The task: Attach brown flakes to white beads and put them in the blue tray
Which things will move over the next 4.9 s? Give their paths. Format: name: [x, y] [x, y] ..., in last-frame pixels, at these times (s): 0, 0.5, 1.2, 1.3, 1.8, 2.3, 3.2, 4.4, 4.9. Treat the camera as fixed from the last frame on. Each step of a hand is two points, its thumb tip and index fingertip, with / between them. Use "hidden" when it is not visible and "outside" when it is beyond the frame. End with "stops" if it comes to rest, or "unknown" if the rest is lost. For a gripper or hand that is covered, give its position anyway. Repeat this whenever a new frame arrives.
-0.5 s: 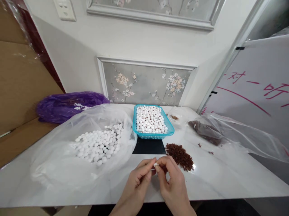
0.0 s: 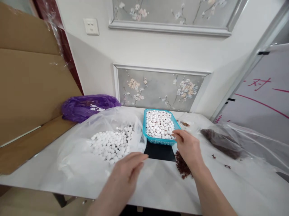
white bead: hidden hidden [162, 167] [161, 166] [163, 170] [163, 169] [163, 170] stops
left hand: [142, 165]/[149, 158] [114, 154]/[118, 152] [163, 166]/[163, 162] [160, 164]/[162, 162] [163, 172]/[162, 165] [163, 169]/[163, 167] [164, 172]/[163, 168] [167, 175]/[166, 173] [167, 172]/[168, 172]
right hand: [177, 134]/[172, 133] [184, 170]/[181, 174] [186, 171]/[181, 171] [189, 169]/[183, 168] [171, 174]/[167, 174] [171, 173]/[168, 177] [170, 176]/[170, 180] [168, 173]/[170, 179] [169, 170]/[169, 172]

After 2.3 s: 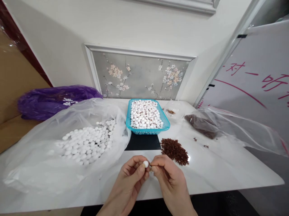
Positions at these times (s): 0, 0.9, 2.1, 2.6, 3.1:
white bead: [146, 164] [146, 165] [147, 168] [148, 166] [151, 168]
left hand: [146, 164]/[146, 162] [147, 167]/[146, 162] [150, 169]/[149, 167] [149, 166]/[151, 166] [150, 169]/[149, 168]
right hand: [154, 167]/[151, 171] [154, 169]/[153, 173] [151, 167]/[153, 172] [152, 164]/[152, 166] [154, 171]/[146, 164]

